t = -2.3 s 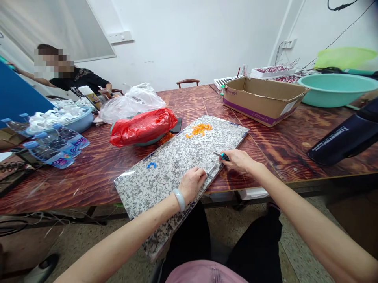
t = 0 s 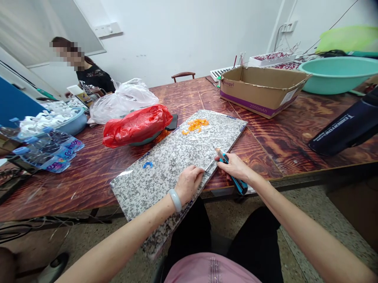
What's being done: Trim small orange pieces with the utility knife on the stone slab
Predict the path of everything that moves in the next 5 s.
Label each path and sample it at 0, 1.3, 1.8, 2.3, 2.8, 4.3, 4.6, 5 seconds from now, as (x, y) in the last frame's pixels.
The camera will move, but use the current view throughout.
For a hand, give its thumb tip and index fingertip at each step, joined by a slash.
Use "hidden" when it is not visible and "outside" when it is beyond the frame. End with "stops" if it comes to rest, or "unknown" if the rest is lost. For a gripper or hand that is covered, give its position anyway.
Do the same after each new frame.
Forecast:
blue and black utility knife: (230, 169) (231, 171) (230, 171) (229, 177) (223, 180) (215, 177) (221, 185) (221, 184)
left hand: (203, 173)/(206, 174) (200, 174)/(204, 175) (201, 174)/(205, 174) (200, 175)/(204, 174) (200, 175)/(203, 175) (202, 176)/(201, 177) (194, 171)/(195, 173) (200, 177)/(201, 179)
right hand: (219, 163)/(216, 160) (218, 165)/(215, 160) (217, 165)/(214, 161) (217, 173)/(220, 174) (215, 180)/(218, 179) (215, 179)/(215, 177) (220, 186)/(222, 183) (220, 187)/(221, 183)

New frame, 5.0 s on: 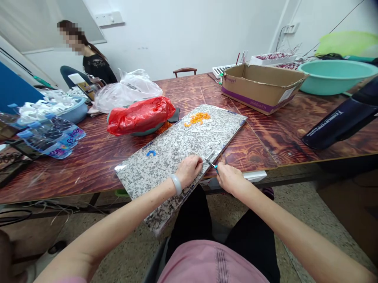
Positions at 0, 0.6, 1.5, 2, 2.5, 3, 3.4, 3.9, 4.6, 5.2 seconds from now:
blue and black utility knife: (220, 171) (231, 155) (231, 138) (240, 152) (236, 156) (233, 160) stops
right hand: (219, 174)/(220, 170) (221, 151)/(223, 152) (224, 138)/(226, 139) (230, 148)/(230, 149) (227, 153)/(224, 152) (220, 154)/(217, 150) (220, 155)/(216, 149) stops

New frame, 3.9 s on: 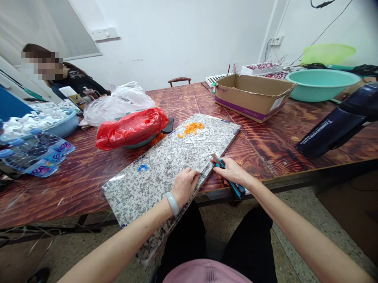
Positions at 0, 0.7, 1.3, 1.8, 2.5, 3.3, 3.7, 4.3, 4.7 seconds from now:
blue and black utility knife: (227, 174) (227, 175) (226, 174) (227, 173) (219, 183) (227, 178) stops
right hand: (215, 169)/(211, 162) (213, 169)/(209, 162) (213, 169)/(209, 163) (213, 168)/(211, 164) (208, 181)/(212, 181) (213, 169)/(215, 172) (212, 170)/(209, 166) stops

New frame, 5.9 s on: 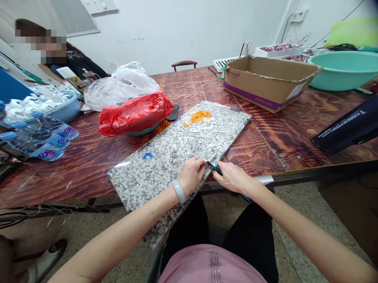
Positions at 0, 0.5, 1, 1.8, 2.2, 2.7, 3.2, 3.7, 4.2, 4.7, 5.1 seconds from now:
blue and black utility knife: (225, 176) (227, 175) (225, 175) (222, 173) (221, 175) (219, 170) (221, 174) (229, 152) (235, 144) (223, 139) (213, 134)
left hand: (205, 166)/(208, 168) (206, 166)/(208, 167) (205, 166)/(207, 168) (206, 167)/(206, 168) (203, 170)/(202, 171) (201, 168)/(201, 170) (197, 168)/(199, 169) (198, 169)/(200, 170) (163, 177)/(166, 178) (160, 176)/(162, 177) (159, 176)/(162, 177)
right hand: (215, 172)/(219, 174) (216, 170)/(218, 172) (215, 172)/(218, 173) (217, 173)/(219, 172) (218, 174)/(220, 173) (215, 172)/(218, 171) (218, 175)/(221, 175) (222, 152)/(223, 152) (226, 145)/(225, 143) (217, 141)/(219, 140) (208, 135)/(211, 134)

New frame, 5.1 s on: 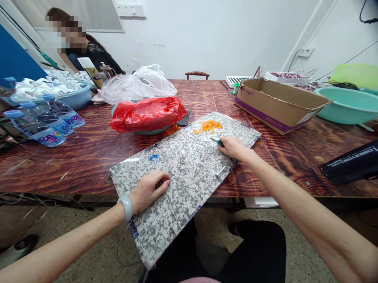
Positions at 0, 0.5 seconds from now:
blue and black utility knife: (224, 145) (250, 161)
right hand: (220, 146)/(222, 145) (240, 158)/(241, 157)

